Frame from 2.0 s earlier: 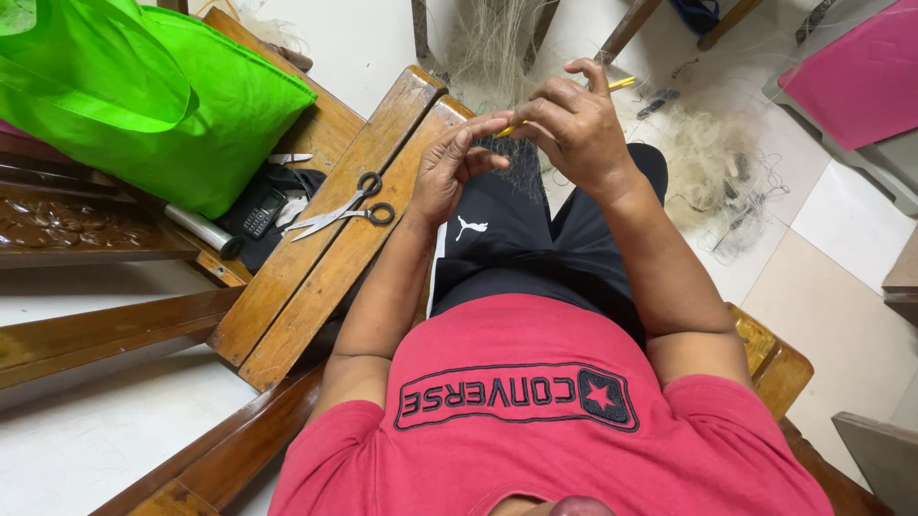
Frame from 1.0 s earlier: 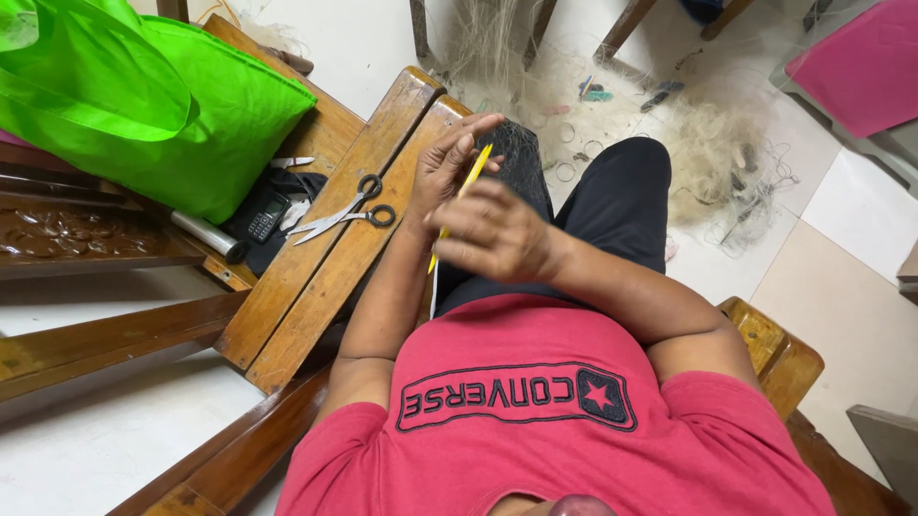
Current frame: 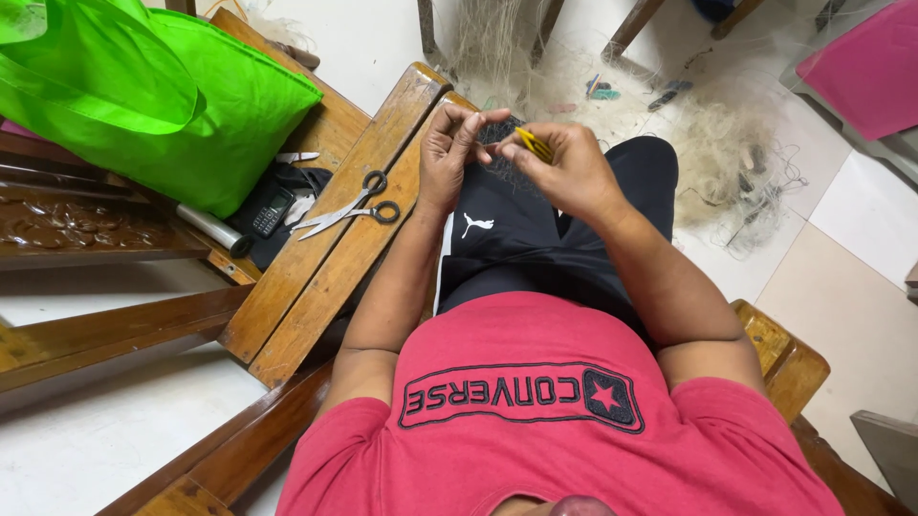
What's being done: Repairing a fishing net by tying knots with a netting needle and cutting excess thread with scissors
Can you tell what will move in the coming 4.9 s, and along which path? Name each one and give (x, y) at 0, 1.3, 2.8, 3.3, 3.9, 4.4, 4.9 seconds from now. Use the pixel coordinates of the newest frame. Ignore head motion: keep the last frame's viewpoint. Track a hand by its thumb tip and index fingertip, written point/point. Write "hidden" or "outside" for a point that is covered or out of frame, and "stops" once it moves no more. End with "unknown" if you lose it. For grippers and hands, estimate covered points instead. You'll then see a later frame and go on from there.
yellow netting needle: (534, 143) (547, 139) (563, 207) (541, 150) (553, 135) (556, 135) (536, 189)
translucent nylon fishing net: (508, 151) (509, 146) (515, 144) (501, 136) (504, 127) (503, 126) (494, 136)
left hand: (475, 115)/(477, 123) (484, 124)/(499, 130) (445, 126)/(484, 127) (429, 119)/(454, 137) (416, 108)/(452, 120) (412, 111)/(450, 119) (441, 139)/(450, 124)
right hand: (506, 155)/(502, 154) (520, 144)/(510, 141) (507, 210)/(506, 206) (521, 160)/(516, 164) (535, 122)/(533, 127) (542, 119)/(542, 124) (517, 185)/(512, 185)

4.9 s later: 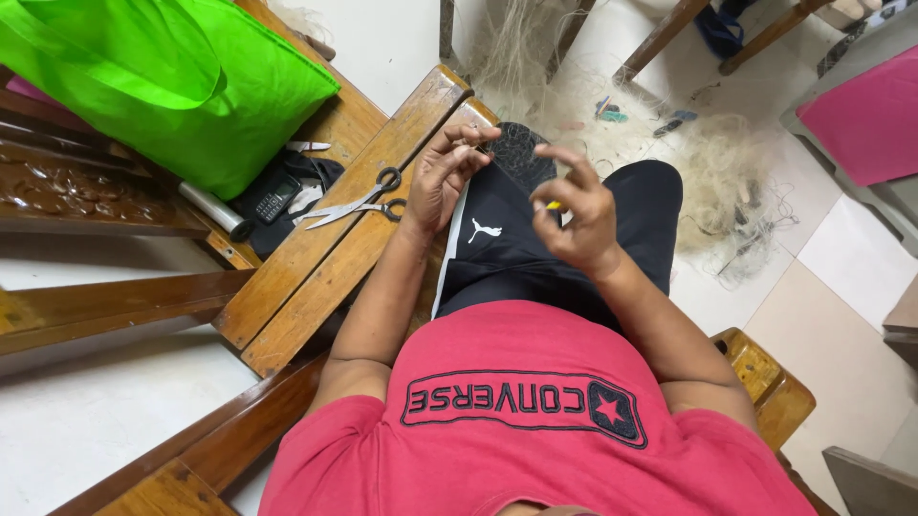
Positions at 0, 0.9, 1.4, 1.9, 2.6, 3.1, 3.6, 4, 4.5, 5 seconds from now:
yellow netting needle: (555, 206) (547, 101) (480, 38) (484, 43) (481, 54) (459, 68) (442, 135) (459, 220) (536, 156) (519, 202)
translucent nylon fishing net: (518, 151) (515, 156) (513, 153) (506, 145) (504, 148) (476, 134) (504, 128) (505, 148) stops
left hand: (464, 148)/(474, 134) (481, 160)/(477, 135) (478, 151)/(463, 140) (470, 143)/(459, 131) (461, 127)/(453, 109) (456, 128)/(447, 102) (464, 130)/(449, 99) (465, 142)/(460, 108) (448, 143)/(465, 108) (451, 149)/(471, 111)
right hand: (537, 201)/(532, 200) (547, 109)/(537, 93) (464, 81)/(463, 93) (478, 89)/(472, 86) (477, 94)/(475, 104) (441, 150)/(406, 130) (421, 194)/(421, 199) (460, 267)/(448, 275) (536, 160)/(529, 147) (494, 195)/(477, 188)

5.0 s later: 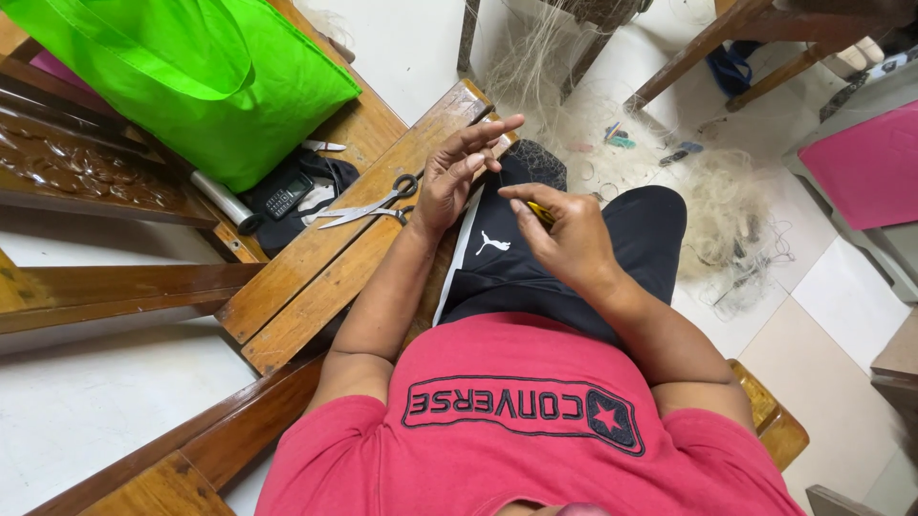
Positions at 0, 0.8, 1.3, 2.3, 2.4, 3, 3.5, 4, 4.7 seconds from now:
yellow netting needle: (542, 214) (497, 236) (527, 231) (559, 180) (558, 181) (572, 176) (544, 189) (591, 184) (669, 185)
translucent nylon fishing net: (534, 162) (537, 164) (542, 172) (541, 168) (540, 167) (551, 165) (546, 163) (553, 170) (558, 180)
left hand: (481, 156)/(503, 121) (485, 162)/(501, 143) (505, 181)/(512, 186) (505, 167)/(512, 179) (509, 168)/(517, 180) (504, 168)/(515, 180) (524, 178)/(527, 192) (534, 190)/(537, 198) (540, 185)/(531, 162)
right hand: (518, 205)/(502, 197) (486, 242)/(469, 216) (545, 244)/(497, 213) (559, 181)/(555, 176) (560, 176)/(555, 173) (572, 171)/(571, 170) (546, 191)/(541, 175) (593, 184)/(601, 181) (676, 182)/(694, 187)

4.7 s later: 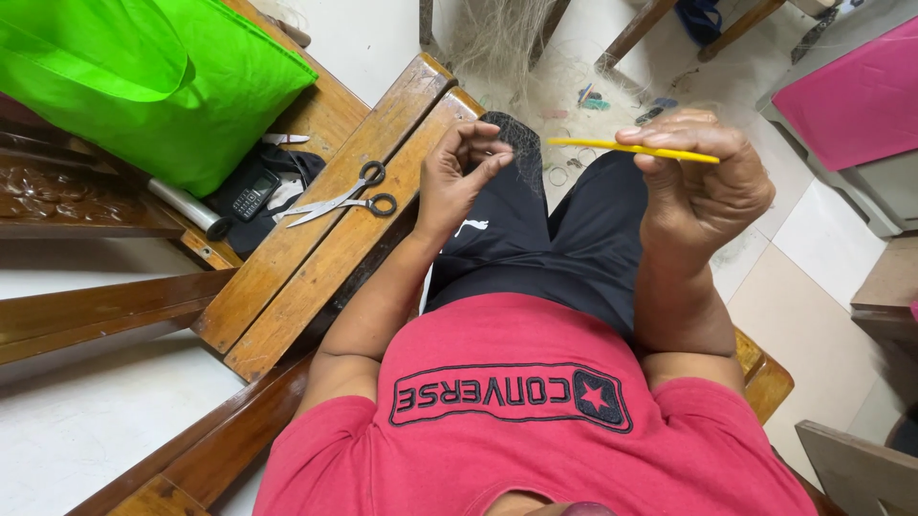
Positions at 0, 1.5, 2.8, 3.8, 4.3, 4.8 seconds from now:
yellow netting needle: (633, 149) (611, 109) (560, 132) (439, 269) (413, 225) (416, 213)
translucent nylon fishing net: (525, 152) (517, 136) (518, 134) (527, 157) (520, 134) (484, 138)
left hand: (507, 159)/(495, 136) (503, 128)/(502, 136) (496, 133)/(497, 136) (530, 131)/(530, 130) (486, 185)/(511, 145) (455, 198)/(481, 203)
right hand: (640, 146)/(659, 149) (542, 109)/(559, 122) (517, 145)/(522, 137) (413, 302)/(403, 294) (422, 220)/(407, 212) (439, 277)/(459, 266)

